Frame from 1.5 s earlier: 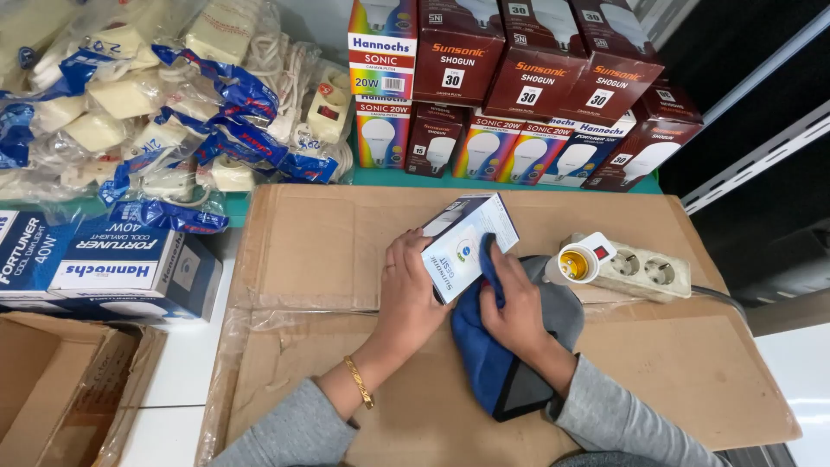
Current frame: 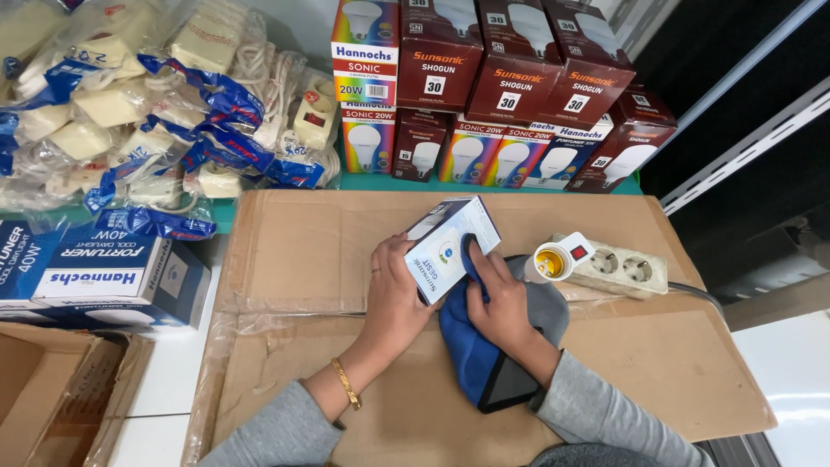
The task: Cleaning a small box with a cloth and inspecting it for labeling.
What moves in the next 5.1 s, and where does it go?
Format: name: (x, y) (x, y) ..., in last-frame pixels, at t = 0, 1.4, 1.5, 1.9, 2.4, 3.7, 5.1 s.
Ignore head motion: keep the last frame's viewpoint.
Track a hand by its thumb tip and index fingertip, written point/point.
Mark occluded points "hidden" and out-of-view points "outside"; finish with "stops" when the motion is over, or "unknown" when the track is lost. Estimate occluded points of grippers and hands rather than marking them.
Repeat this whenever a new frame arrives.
right hand: (478, 279)/(468, 243) (461, 297)/(440, 270) (460, 297)/(440, 270) (462, 298)/(441, 269) (459, 300)/(436, 276) (433, 276)/(433, 262) (457, 269)/(443, 249)

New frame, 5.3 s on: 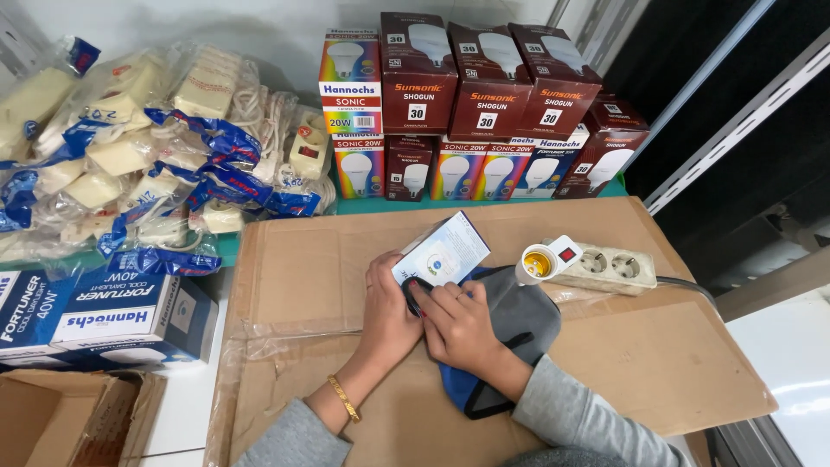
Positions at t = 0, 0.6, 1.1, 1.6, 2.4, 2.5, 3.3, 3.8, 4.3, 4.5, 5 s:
right hand: (428, 309)/(410, 291) (431, 307)/(411, 285) (413, 325)/(407, 283) (404, 335)/(414, 273) (396, 348)/(399, 279) (400, 337)/(405, 268) (406, 329)/(414, 257) (400, 349)/(403, 273) (403, 356)/(401, 278) (405, 346)/(410, 266) (412, 332)/(416, 260)

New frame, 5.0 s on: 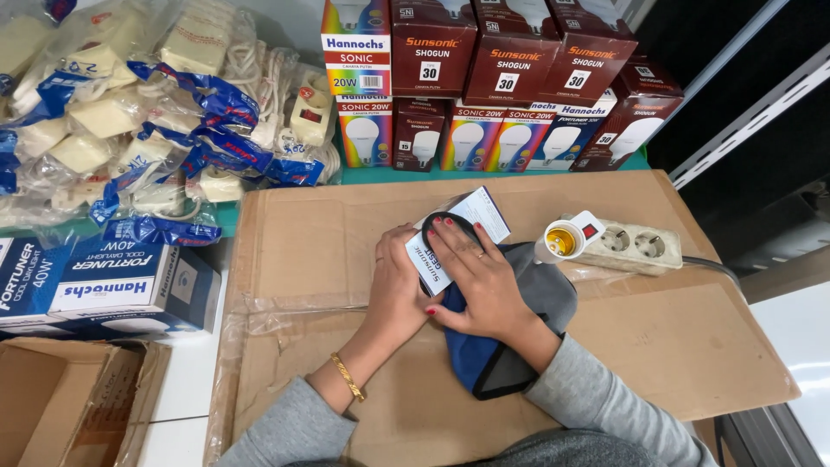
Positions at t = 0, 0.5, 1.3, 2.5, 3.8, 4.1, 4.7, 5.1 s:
right hand: (421, 312)/(427, 236) (428, 303)/(434, 230) (423, 319)/(420, 247) (426, 300)/(438, 228) (420, 303)/(435, 233) (431, 276)/(447, 216) (430, 279)/(448, 215) (423, 293)/(432, 227)

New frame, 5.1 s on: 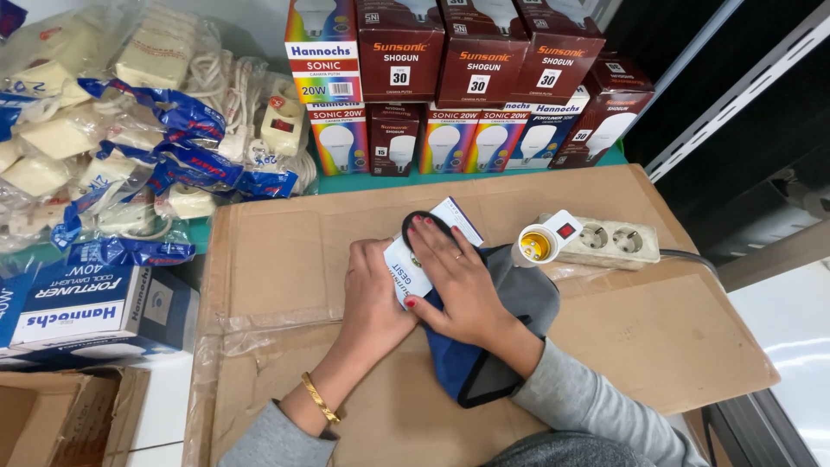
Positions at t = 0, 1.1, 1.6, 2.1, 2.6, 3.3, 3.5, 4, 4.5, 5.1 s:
right hand: (402, 301)/(408, 232) (408, 300)/(420, 227) (401, 304)/(413, 232) (397, 316)/(399, 246) (395, 315)/(400, 247) (416, 279)/(430, 221) (395, 320)/(405, 250) (398, 308)/(412, 247) (412, 288)/(432, 226) (404, 302)/(423, 234)

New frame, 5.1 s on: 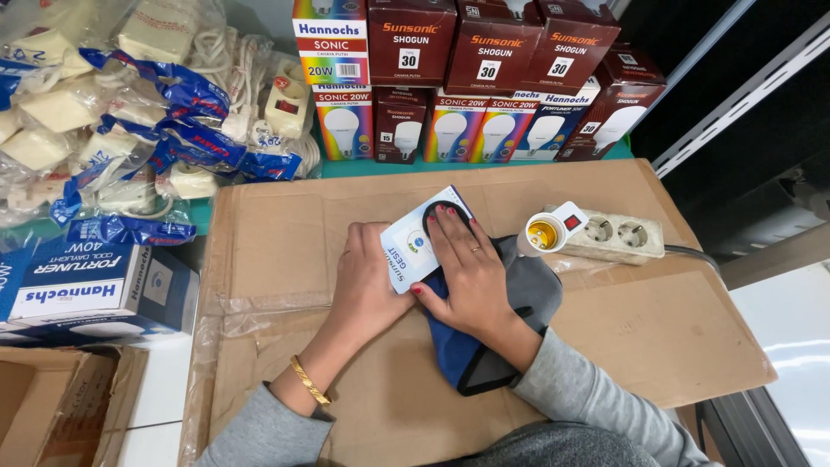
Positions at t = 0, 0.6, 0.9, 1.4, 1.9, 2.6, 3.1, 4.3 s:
right hand: (407, 288)/(429, 221) (406, 284)/(429, 227) (406, 277)/(429, 216) (402, 281)/(423, 220) (400, 286)/(423, 227) (409, 275)/(443, 214) (407, 279)/(441, 218) (411, 292)/(427, 246)

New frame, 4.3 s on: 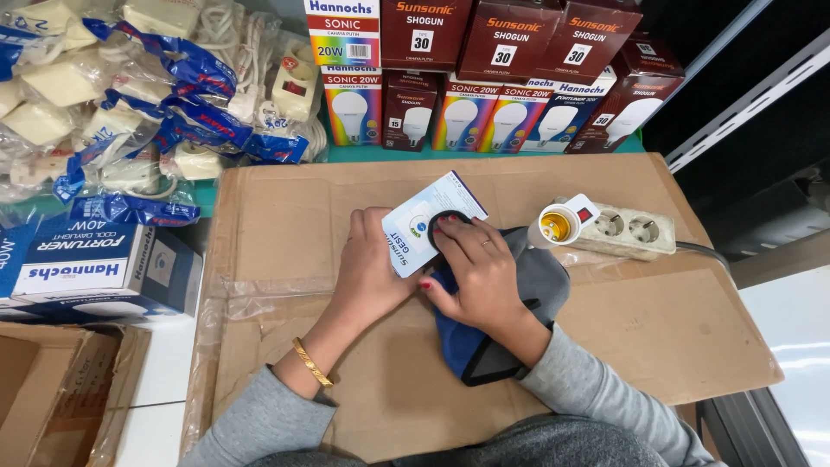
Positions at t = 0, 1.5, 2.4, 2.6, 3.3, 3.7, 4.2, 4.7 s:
left hand: (417, 267)/(395, 215) (431, 260)/(364, 184) (426, 262)/(390, 215) (424, 266)/(389, 215) (428, 266)/(393, 221) stops
right hand: (417, 282)/(434, 236) (445, 254)/(434, 206) (406, 318)/(391, 251) (405, 313)/(393, 243) (382, 311)/(391, 228) (383, 308)/(392, 224) (377, 301)/(389, 218) (377, 294)/(391, 218)

